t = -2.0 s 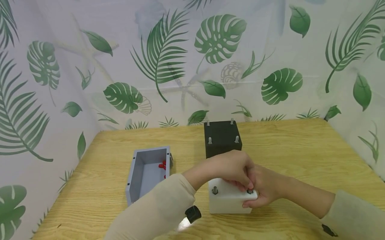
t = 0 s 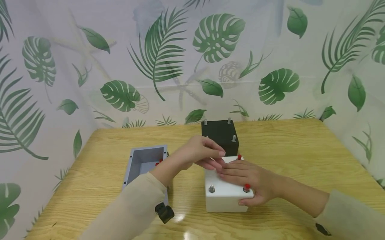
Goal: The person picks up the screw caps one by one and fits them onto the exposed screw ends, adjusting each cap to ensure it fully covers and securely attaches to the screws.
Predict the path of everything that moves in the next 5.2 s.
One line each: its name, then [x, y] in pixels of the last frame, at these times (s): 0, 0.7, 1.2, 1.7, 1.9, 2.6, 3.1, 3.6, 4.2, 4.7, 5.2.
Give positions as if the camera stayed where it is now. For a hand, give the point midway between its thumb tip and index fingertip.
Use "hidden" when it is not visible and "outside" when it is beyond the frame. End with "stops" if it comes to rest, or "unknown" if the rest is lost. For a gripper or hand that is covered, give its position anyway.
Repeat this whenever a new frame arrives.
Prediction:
left hand: [227, 152] [198, 142] [179, 142] [169, 151] [166, 155] [167, 160] [168, 164] [167, 166] stops

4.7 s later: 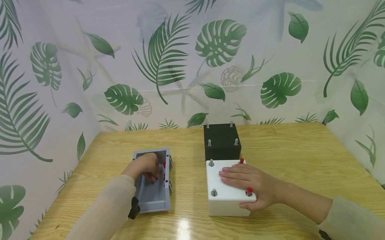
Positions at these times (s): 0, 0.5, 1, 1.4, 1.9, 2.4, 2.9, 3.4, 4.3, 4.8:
red screw cap: hidden [157, 172] [157, 170] [159, 171] [166, 166] [177, 159] [190, 161] [203, 159] [212, 159] [212, 161]
left hand: [167, 170] [167, 168] [167, 166] [170, 165] [176, 161] [186, 154] [197, 156] [208, 155] [217, 155] [217, 158]

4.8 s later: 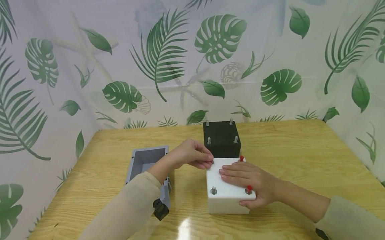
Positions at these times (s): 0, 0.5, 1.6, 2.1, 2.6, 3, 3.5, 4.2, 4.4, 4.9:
left hand: [217, 156] [215, 155] [192, 149] [179, 151] [169, 158] [170, 163] [171, 166] [170, 162] [172, 161] [174, 159]

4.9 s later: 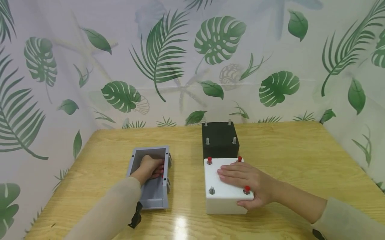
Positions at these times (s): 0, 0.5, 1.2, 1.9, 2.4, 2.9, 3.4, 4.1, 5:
red screw cap: hidden hidden [159, 172] [160, 173] [159, 172] [158, 175] [157, 175] [172, 170] [195, 174]
left hand: [172, 160] [170, 162] [169, 168] [169, 168] [168, 167] [167, 170] [167, 169] [181, 165] [202, 168]

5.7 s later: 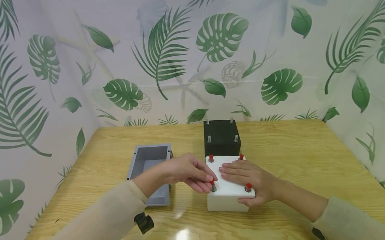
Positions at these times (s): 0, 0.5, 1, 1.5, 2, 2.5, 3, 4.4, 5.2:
left hand: [217, 175] [219, 181] [219, 181] [218, 180] [213, 176] [209, 170] [207, 163] [215, 168] [215, 168]

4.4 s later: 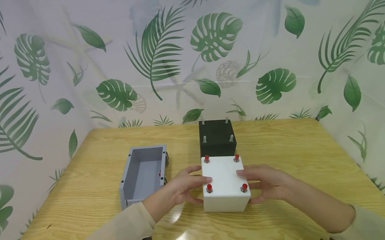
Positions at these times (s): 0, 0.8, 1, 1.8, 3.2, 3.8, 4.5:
white block with four screws: [225, 183] [225, 183] [227, 183] [257, 183] [294, 171] [297, 161] [295, 148]
red screw cap: [245, 186] [245, 187] [247, 187] [281, 188] [321, 173] [324, 161] [319, 146]
red screw cap: [206, 157] [207, 158] [208, 158] [238, 157] [276, 144] [279, 136] [277, 125]
red screw cap: [209, 187] [209, 187] [211, 187] [244, 187] [283, 169] [289, 159] [287, 146]
left hand: [211, 168] [211, 169] [213, 169] [239, 168] [273, 156] [277, 148] [275, 137]
right hand: [241, 166] [241, 167] [243, 168] [272, 168] [306, 158] [307, 150] [304, 138]

